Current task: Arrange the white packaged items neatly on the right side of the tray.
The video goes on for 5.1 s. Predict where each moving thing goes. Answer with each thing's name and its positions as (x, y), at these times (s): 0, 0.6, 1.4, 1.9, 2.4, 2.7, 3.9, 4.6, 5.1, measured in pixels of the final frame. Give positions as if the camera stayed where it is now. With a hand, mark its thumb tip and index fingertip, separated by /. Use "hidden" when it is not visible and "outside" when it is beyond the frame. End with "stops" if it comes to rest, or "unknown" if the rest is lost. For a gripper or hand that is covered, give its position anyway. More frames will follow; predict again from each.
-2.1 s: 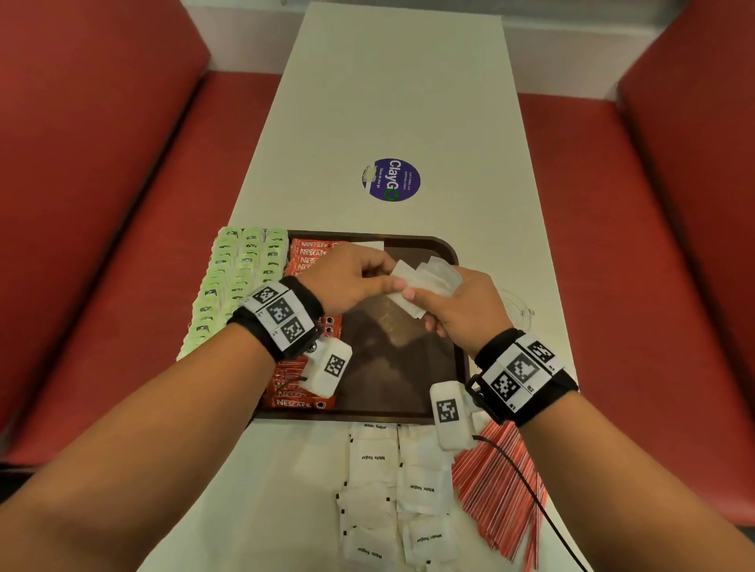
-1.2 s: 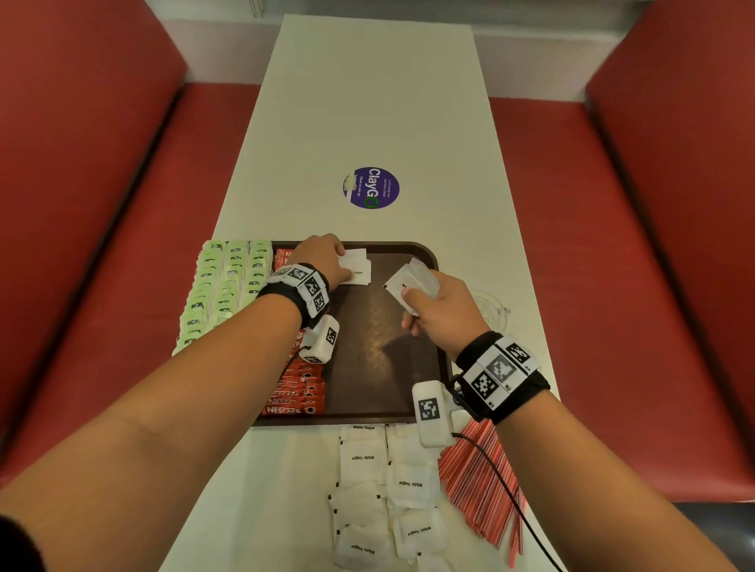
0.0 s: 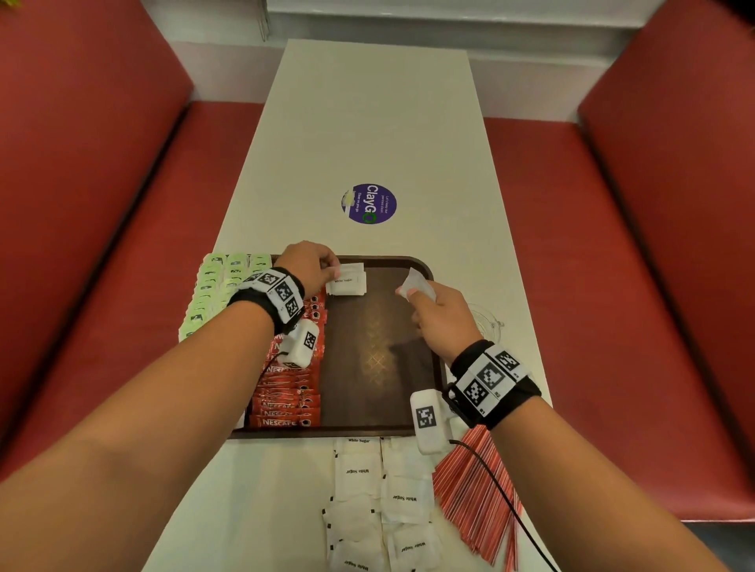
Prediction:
bunch of white sugar packets: (415, 284) (408, 296) (351, 276) (353, 300) (348, 308) (348, 308) (348, 308) hidden hidden
bunch of white sugar packets: hidden hidden hidden hidden hidden hidden (362, 401) (388, 370) (387, 366)
left hand: (338, 271)/(337, 270) (349, 288)/(353, 278) (342, 269)/(339, 265) (349, 299)/(351, 287) (379, 369)/(379, 363) (367, 502)/(356, 472) (347, 392)/(350, 381) (340, 311)/(330, 289) (341, 312)/(330, 290)
right hand: (414, 289)/(403, 303) (400, 301)/(405, 292) (392, 326)/(401, 307) (398, 442)/(400, 412) (398, 512)/(405, 464) (400, 499)/(402, 462) (362, 401)/(366, 399) (396, 366)/(393, 360) (392, 361)/(392, 357)

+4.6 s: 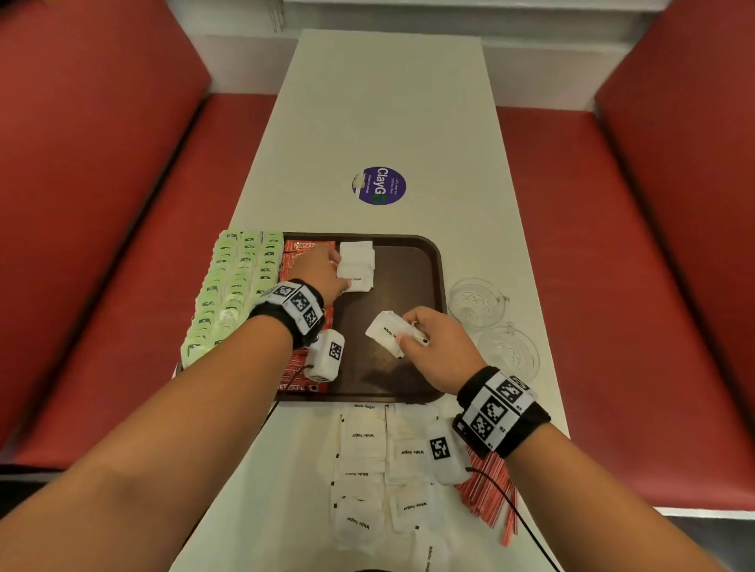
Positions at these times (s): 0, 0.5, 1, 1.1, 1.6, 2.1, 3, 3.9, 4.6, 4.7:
bunch of white sugar packets: (393, 333) (392, 330) (390, 322) (392, 320) (418, 315) (403, 325) (353, 303) stops
bunch of white sugar packets: hidden hidden hidden hidden hidden hidden hidden hidden (408, 399) (400, 381)
left hand: (348, 284)/(339, 263) (349, 286)/(339, 266) (389, 292)/(387, 293) (386, 314)/(388, 306) (346, 289)/(343, 281) (349, 293)/(351, 284) (348, 291)/(347, 290) (390, 400)/(386, 396) (400, 397)/(389, 398) (397, 379)/(389, 381)
right hand: (401, 333)/(398, 328) (397, 328)/(397, 325) (396, 318)/(396, 318) (394, 316)/(394, 316) (410, 316)/(414, 324) (406, 315)/(407, 313) (400, 388)/(403, 369) (411, 433)/(411, 411) (419, 413)/(419, 387) (409, 409)/(413, 373)

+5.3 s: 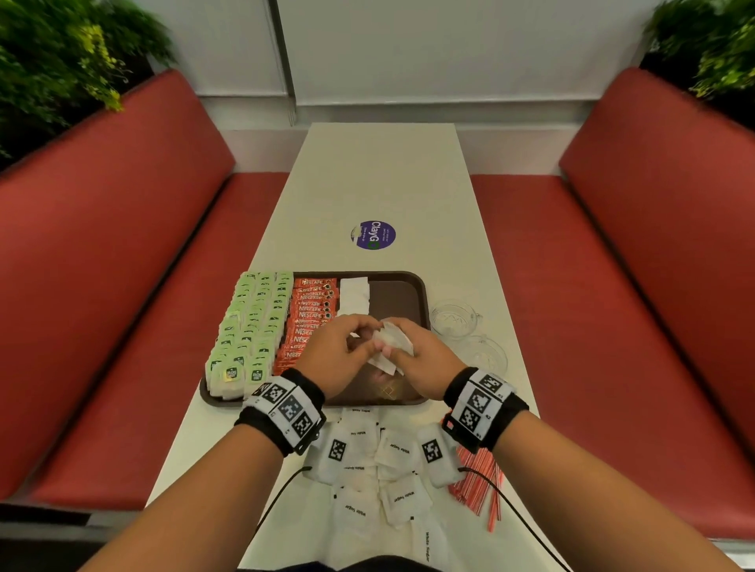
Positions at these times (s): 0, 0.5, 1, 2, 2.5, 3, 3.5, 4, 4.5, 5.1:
bunch of white sugar packets: (390, 347) (404, 331) (405, 324) (394, 322) (394, 324) (392, 317) (400, 319) (394, 324) (392, 322) (401, 309)
white sugar packet: hidden (367, 341) (375, 313) (351, 333) (355, 335) hidden hidden hidden hidden hidden
left hand: (377, 339)/(382, 329) (357, 337)/(358, 334) (365, 319)/(373, 307) (342, 329)/(337, 316) (348, 332)/(348, 323) (383, 320)/(384, 319) (348, 330)/(347, 329) (359, 341)/(361, 330) (385, 322)/(386, 321) (351, 310)/(351, 312)
right hand: (384, 346)/(378, 328) (393, 339)/(388, 337) (391, 333)/(389, 323) (395, 331)/(382, 328) (397, 335)/(385, 322) (386, 328)/(387, 315) (401, 326)/(390, 323) (390, 328)/(389, 328) (384, 328)/(386, 329) (399, 308)/(394, 319)

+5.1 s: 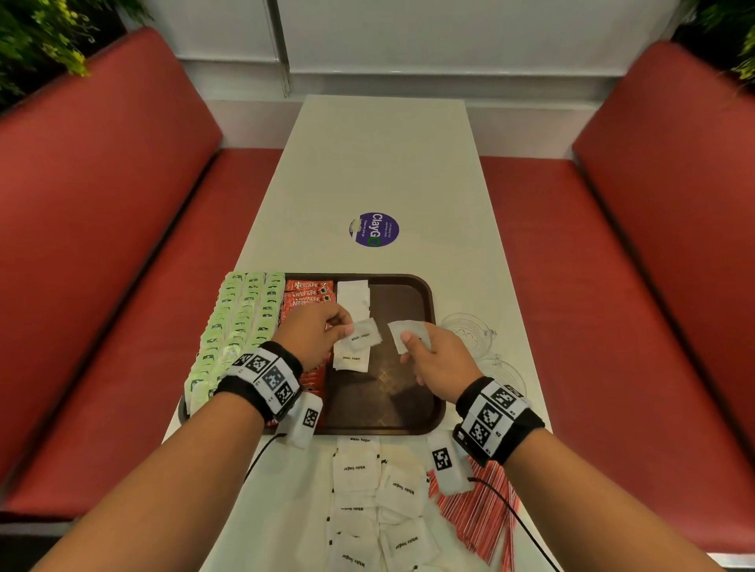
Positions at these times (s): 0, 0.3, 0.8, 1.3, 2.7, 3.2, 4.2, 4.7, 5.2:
bunch of white sugar packets: (409, 335) (406, 341) (405, 345) (385, 349) (349, 386) (349, 386) hidden hidden hidden
bunch of white sugar packets: hidden hidden hidden hidden (390, 455) (392, 429) (414, 390) (412, 378) (405, 374)
white sugar packet: (361, 335) (350, 365) (354, 366) (351, 370) hidden hidden hidden hidden hidden
left hand: (350, 327)/(350, 330) (343, 351)/(343, 350) (353, 367)/(354, 351) (379, 337)/(379, 338) (380, 459)/(375, 444) (393, 453)/(379, 442) (333, 359)/(337, 361) (345, 370)/(343, 356) (357, 376)/(353, 367)
right hand: (406, 329)/(399, 339) (403, 336)/(401, 355) (409, 343)/(406, 352) (390, 359)/(386, 356) (400, 478)/(398, 451) (390, 448)/(398, 430) (415, 393)/(421, 385) (415, 375)/(416, 373) (406, 369)/(408, 370)

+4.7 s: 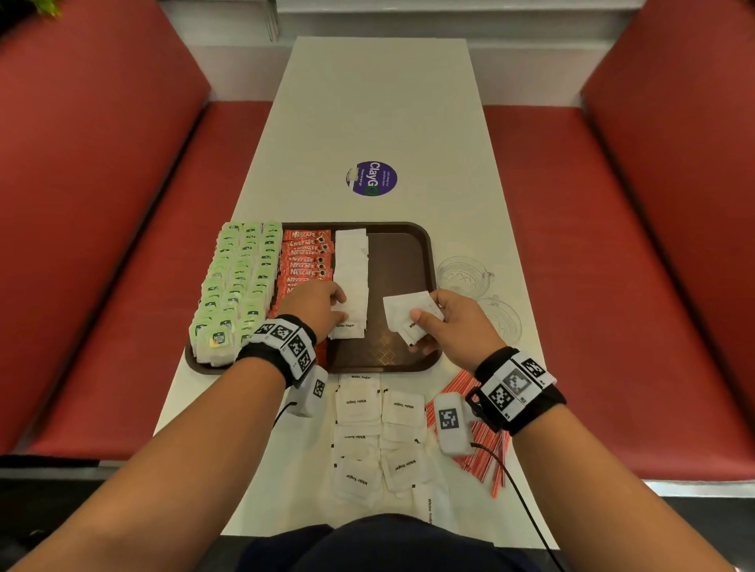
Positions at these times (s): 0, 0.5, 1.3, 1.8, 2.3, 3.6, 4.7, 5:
bunch of white sugar packets: (410, 315) (404, 311) (405, 307) (403, 311) (404, 315) (356, 341) hidden hidden
bunch of white sugar packets: hidden hidden hidden hidden hidden hidden (384, 370) (372, 352)
white sugar packet: hidden hidden (361, 298) (351, 332) (353, 330) hidden hidden hidden
left hand: (345, 313)/(342, 300) (357, 318)/(353, 311) (350, 295)/(351, 291) (342, 325)/(335, 313) (351, 333)/(343, 318) (356, 341)/(354, 325) (376, 370)/(370, 367) (365, 361)/(357, 357)
right hand: (413, 312)/(414, 310) (404, 306)/(406, 308) (404, 303)/(398, 303) (406, 306)/(399, 304) (406, 311)/(400, 309) (395, 413)/(408, 387) (394, 386)/(393, 368) (380, 356)/(383, 362)

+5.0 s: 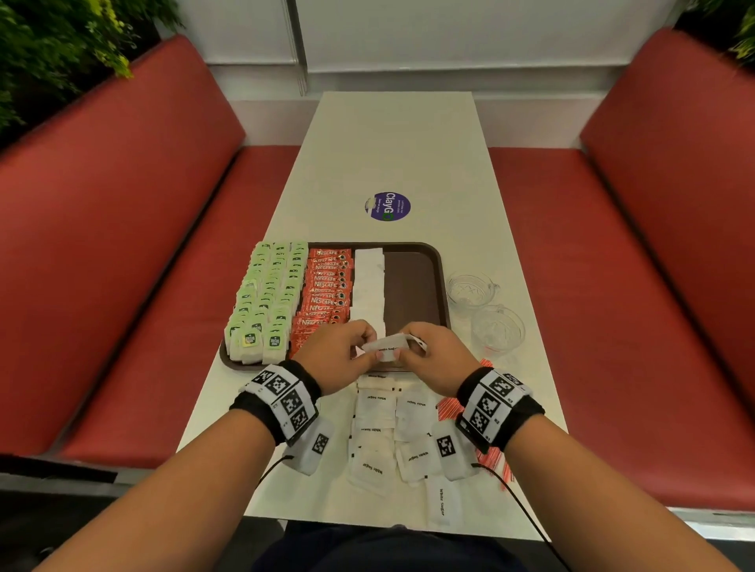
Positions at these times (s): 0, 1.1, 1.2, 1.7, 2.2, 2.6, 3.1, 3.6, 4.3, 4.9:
bunch of white sugar packets: (388, 346) (405, 338) (404, 338) (378, 334) (372, 354) stops
white sugar packet: hidden hidden hidden hidden hidden hidden hidden (398, 368) (394, 318) (400, 251)
white sugar packet: hidden hidden hidden hidden hidden hidden hidden (427, 362) (425, 324) (435, 284)
left hand: (382, 353)/(375, 349) (374, 352)/(370, 337) (378, 352)/(373, 335) (374, 326)/(375, 325) (374, 351)/(372, 328) (386, 366)/(383, 363) (382, 390)/(379, 373) (390, 376)/(379, 378) (384, 309)/(385, 311) (394, 244)/(392, 243)
right hand: (395, 349)/(399, 354) (412, 330)/(411, 328) (411, 331)/(413, 329) (400, 341)/(407, 330) (408, 405)/(416, 386) (409, 417)/(412, 391) (414, 393)/(422, 386) (424, 364)/(423, 362) (404, 322)/(408, 320) (432, 282)/(431, 280)

